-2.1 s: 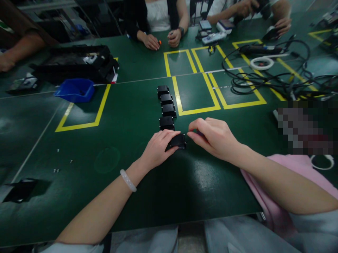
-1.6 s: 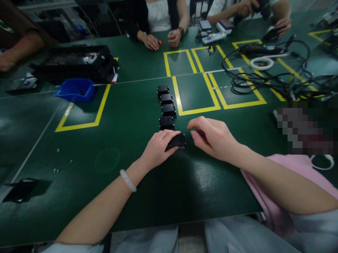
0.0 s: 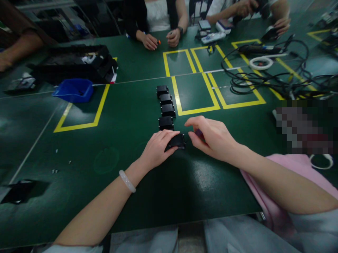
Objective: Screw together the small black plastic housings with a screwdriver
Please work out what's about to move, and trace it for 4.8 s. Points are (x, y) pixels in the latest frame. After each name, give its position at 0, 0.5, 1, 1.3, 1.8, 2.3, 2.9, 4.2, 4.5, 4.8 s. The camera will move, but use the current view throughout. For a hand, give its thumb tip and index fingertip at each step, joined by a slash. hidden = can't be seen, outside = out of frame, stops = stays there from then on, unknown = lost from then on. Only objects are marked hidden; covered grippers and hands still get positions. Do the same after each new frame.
right hand: (190, 134)/(186, 127) (189, 135)/(188, 132) (191, 132)/(187, 128) (188, 134)/(188, 130) (189, 134)/(188, 131) stops

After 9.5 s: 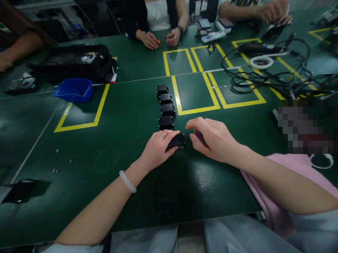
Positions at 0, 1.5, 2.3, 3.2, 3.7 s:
left hand: (176, 146)/(180, 133) (187, 142)/(184, 141) (102, 152)/(97, 151) (73, 150)/(64, 149) (68, 147)/(61, 149)
right hand: (192, 135)/(187, 130) (192, 134)/(189, 133) (199, 117)/(198, 119) (196, 121)/(196, 123) (195, 123)/(195, 125)

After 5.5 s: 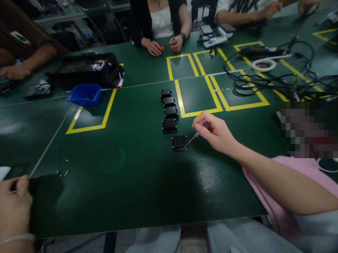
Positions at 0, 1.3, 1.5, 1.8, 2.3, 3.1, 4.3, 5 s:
small screwdriver: (198, 134) (199, 129) (199, 128) (200, 126) (200, 127) (201, 128) (202, 128) (194, 127)
right hand: (195, 127)/(196, 129) (198, 123)/(198, 124) (198, 122)/(199, 124) (199, 121)/(200, 123) (197, 123)/(196, 121) (199, 121)/(196, 120) (198, 124)/(195, 122) (189, 126)/(190, 125)

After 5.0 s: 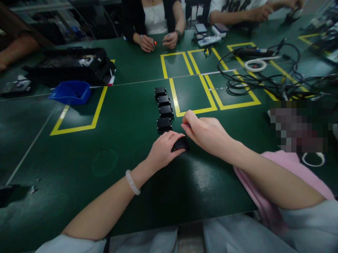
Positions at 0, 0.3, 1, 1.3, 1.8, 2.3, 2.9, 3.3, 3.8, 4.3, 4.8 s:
right hand: (183, 125)/(185, 125) (185, 127)/(185, 124) (186, 129)/(186, 127) (188, 125)/(186, 123) (189, 123)/(188, 121) (187, 125)/(187, 124) (188, 123)/(188, 122) (188, 123)/(188, 123) (190, 123)/(189, 121) (188, 124)/(188, 123) (187, 125)/(187, 124)

